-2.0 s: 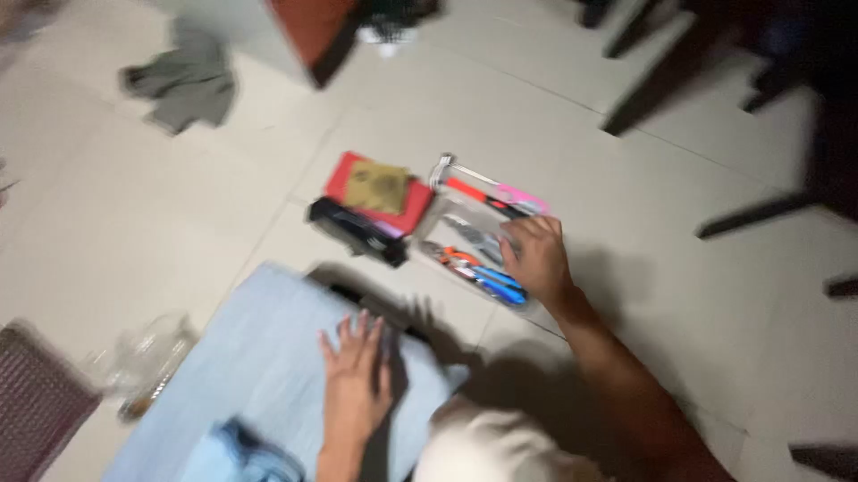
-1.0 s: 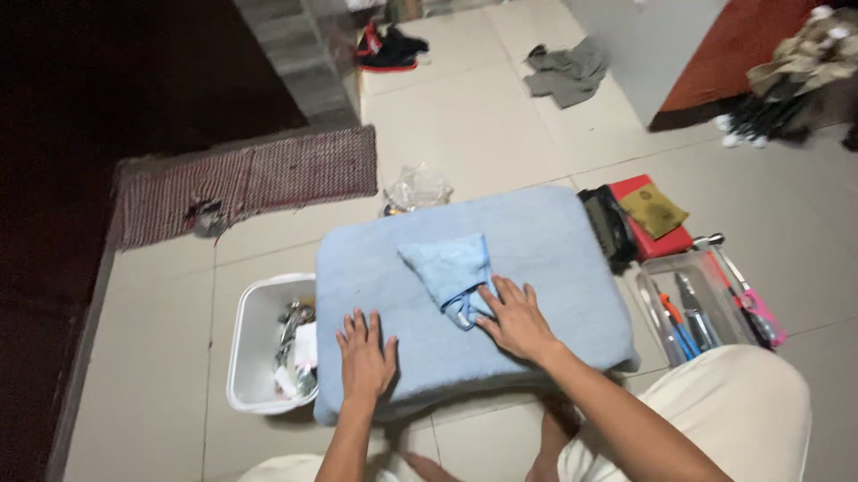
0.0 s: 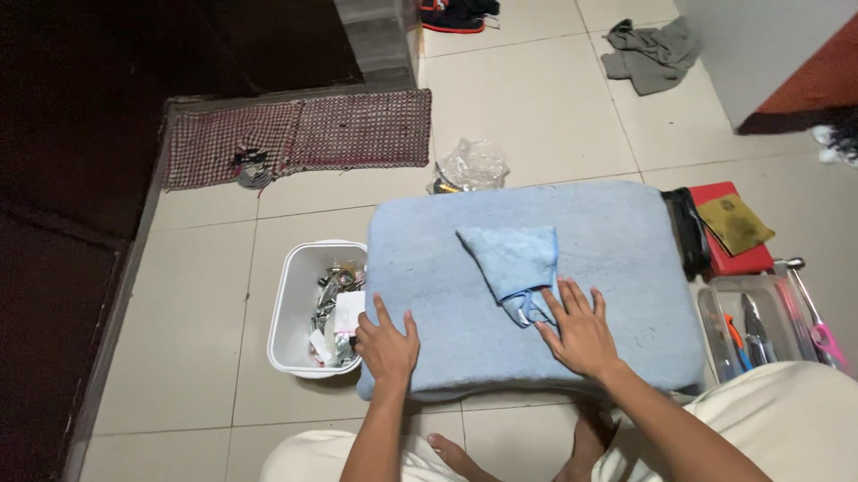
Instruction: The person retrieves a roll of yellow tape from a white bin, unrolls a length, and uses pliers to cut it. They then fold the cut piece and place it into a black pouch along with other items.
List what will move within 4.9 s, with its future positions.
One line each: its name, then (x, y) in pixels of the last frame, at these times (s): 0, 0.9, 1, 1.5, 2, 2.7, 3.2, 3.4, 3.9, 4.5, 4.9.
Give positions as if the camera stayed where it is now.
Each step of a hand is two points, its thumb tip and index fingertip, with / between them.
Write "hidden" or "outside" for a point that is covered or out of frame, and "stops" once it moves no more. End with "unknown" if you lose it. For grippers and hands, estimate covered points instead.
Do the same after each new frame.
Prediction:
yellow tape roll: hidden hidden hidden hidden hidden hidden (391, 301) (461, 317) (566, 331) (559, 305) (530, 291)
left hand: (408, 315)/(374, 296) (332, 333)/(328, 333) (327, 331)/(322, 333) (326, 337)/(317, 339) (324, 336)/(317, 341) (328, 330)/(323, 336) (352, 306)/(340, 292) (424, 306)/(417, 282) (558, 352)/(549, 297) (561, 335)/(548, 281) (535, 320)/(518, 270)
right hand: (538, 324)/(545, 289) (380, 326)/(374, 295) (364, 329)/(361, 311) (345, 289)/(349, 287) (354, 291)/(350, 290) (338, 279)/(320, 268) (394, 325)/(389, 290) (463, 343)/(458, 307) (579, 364)/(610, 321) (569, 335)/(562, 306) (563, 316)/(563, 289)

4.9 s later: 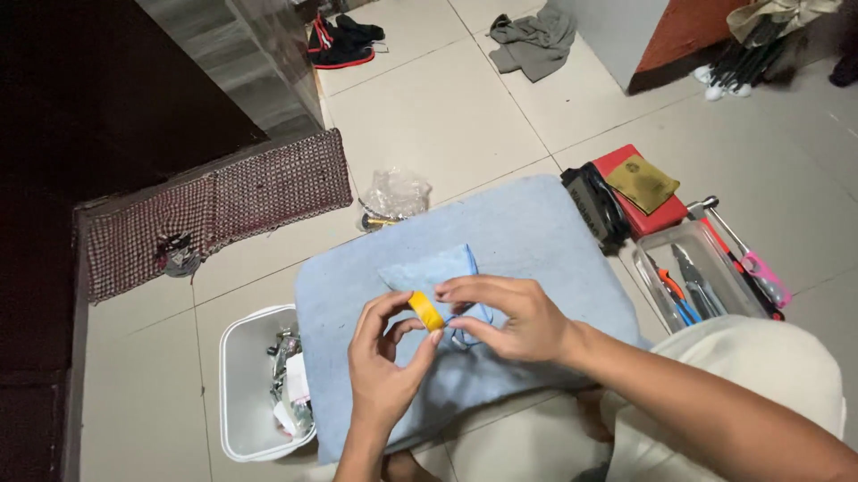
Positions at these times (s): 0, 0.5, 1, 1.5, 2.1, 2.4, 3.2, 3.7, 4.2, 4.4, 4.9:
yellow tape roll: (425, 311) (433, 311) (436, 313) (435, 313) (435, 318) (446, 330) (438, 323) (439, 324) (433, 335) (448, 351) (438, 344)
left hand: (437, 335)/(411, 294) (443, 333)/(422, 295) (441, 337)/(424, 300) (441, 337)/(424, 300) (442, 341)/(425, 303) (458, 351)/(447, 303) (448, 345)/(433, 296) (451, 344)/(429, 299) (455, 356)/(433, 315) (451, 352)/(448, 326) (426, 334)/(443, 341)
right hand: (458, 326)/(449, 303) (462, 326)/(448, 311) (462, 326)/(457, 318) (462, 329)/(457, 318) (463, 334)/(454, 321) (460, 328)/(461, 317) (457, 340)/(440, 308) (474, 346)/(464, 332) (471, 344)/(466, 335) (471, 331)/(461, 321) (477, 353)/(473, 344)

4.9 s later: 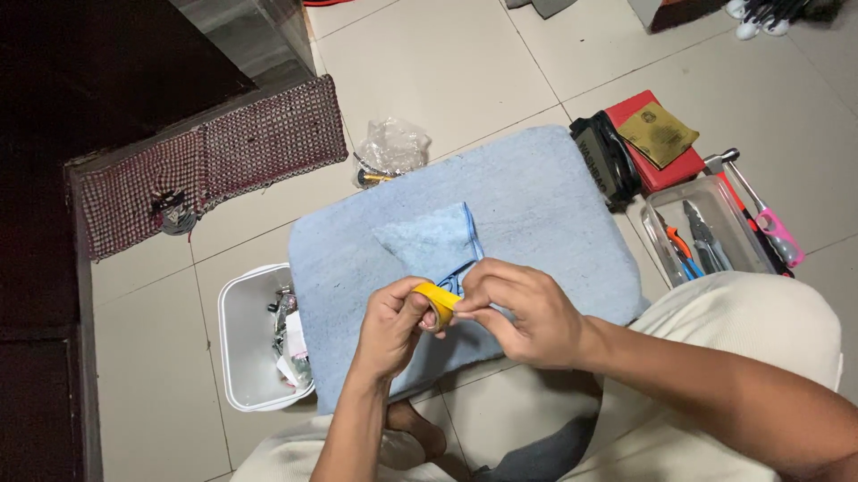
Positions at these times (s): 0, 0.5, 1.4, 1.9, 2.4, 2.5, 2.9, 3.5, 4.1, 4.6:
yellow tape roll: (432, 305) (409, 282) (411, 282) (392, 279) (407, 298) (402, 288) (400, 289) (410, 288) (376, 276) (385, 287)
left hand: (419, 294)/(439, 301) (393, 270)/(413, 281) (396, 262)/(412, 276) (380, 263)/(392, 268) (401, 277)/(412, 284) (394, 269)/(407, 278) (392, 270)/(405, 276) (417, 279)/(426, 272) (393, 266)/(384, 262) (402, 279)/(399, 272)
right hand: (471, 316)/(467, 307) (466, 363)/(460, 357) (474, 292)/(464, 288) (479, 326)/(465, 323) (494, 237)/(491, 230) (490, 279)/(483, 275) (502, 273)/(494, 267) (499, 207)/(506, 205) (502, 221)/(512, 217) (510, 213)/(516, 210)

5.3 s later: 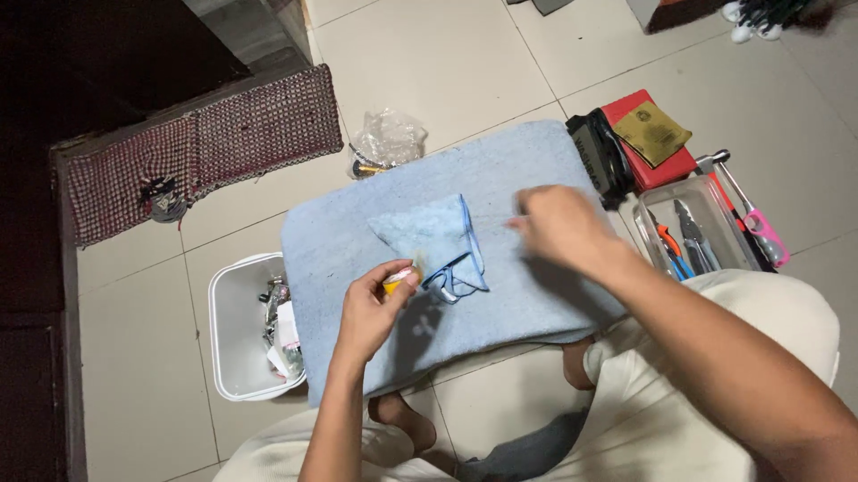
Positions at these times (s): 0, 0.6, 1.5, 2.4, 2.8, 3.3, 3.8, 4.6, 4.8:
yellow tape roll: (398, 281) (408, 281) (412, 276) (406, 273) (406, 271) (409, 270) stops
left hand: (414, 279)/(410, 267) (433, 297)/(411, 255) (424, 284)/(419, 277) (418, 274)/(416, 280) (417, 271)/(415, 275) (421, 271)/(419, 275) stops
right hand: (510, 225)/(529, 215) (439, 288)/(433, 269) (434, 275)/(442, 282) (442, 275)/(436, 261) (439, 271)/(431, 260) (442, 277)/(430, 266) (435, 267)/(433, 266) (438, 262)/(440, 265) (438, 258)/(439, 264)

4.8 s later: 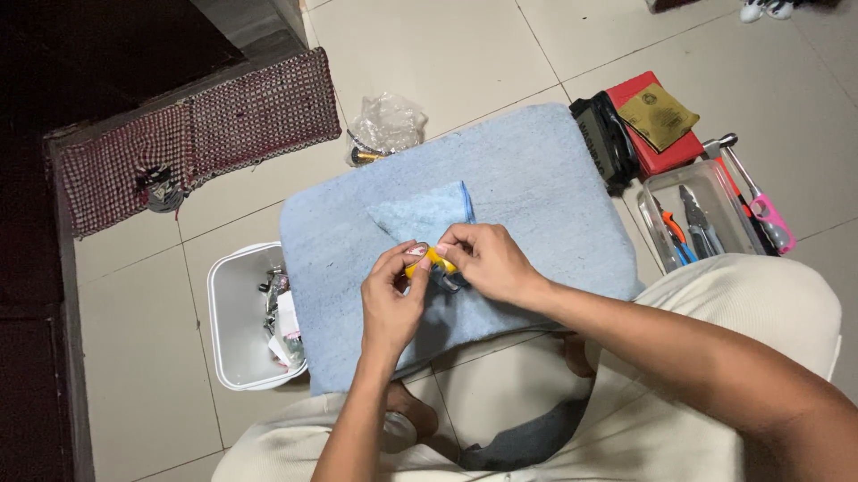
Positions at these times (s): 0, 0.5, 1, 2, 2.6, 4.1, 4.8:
yellow tape roll: (417, 261) (417, 262) (412, 262) (393, 260) (404, 263) stops
left hand: (426, 261)/(426, 257) (426, 262)/(427, 257) (421, 263)/(422, 261) (400, 259)/(403, 262) (413, 262)/(414, 260) stops
right hand: (440, 248)/(441, 254) (436, 247)/(440, 261) (440, 246)/(440, 260) (460, 263)/(418, 248) (440, 249)/(438, 252) (443, 264)/(428, 254) (442, 251)/(433, 247)

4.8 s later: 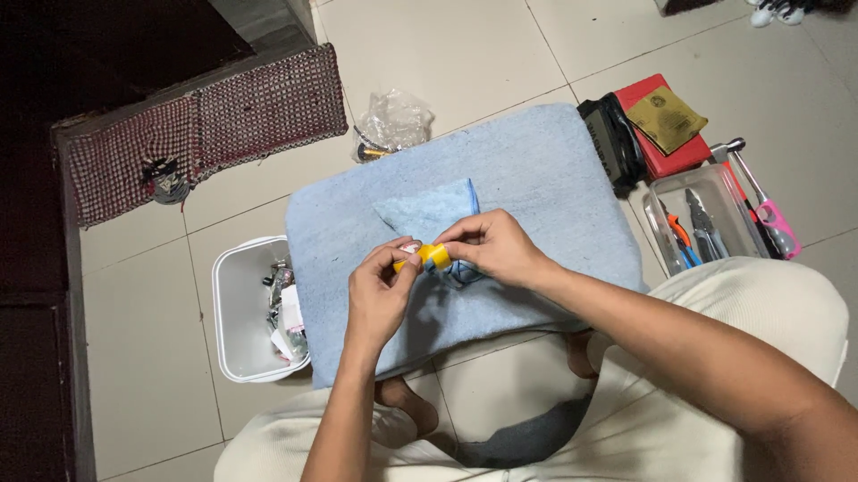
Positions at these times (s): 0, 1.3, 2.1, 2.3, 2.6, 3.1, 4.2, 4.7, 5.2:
yellow tape roll: (408, 258) (413, 258) (414, 259) (413, 259) (411, 257) (410, 257) (406, 259) (429, 265) (557, 254)
left hand: (414, 259)/(417, 259) (421, 259)/(421, 258) (423, 259)/(422, 258) (421, 259)/(422, 257) (420, 260)/(421, 258) (419, 260)/(417, 259) (412, 261)/(413, 262) (408, 257)/(421, 233) (550, 261)/(543, 209)
right hand: (446, 249)/(437, 246) (446, 246)/(438, 231) (442, 246)/(436, 244) (444, 243)/(440, 233) (445, 233)/(438, 238) (441, 245)/(448, 238) (469, 192)/(447, 202) (501, 186)/(477, 174) (761, 236)/(729, 212)

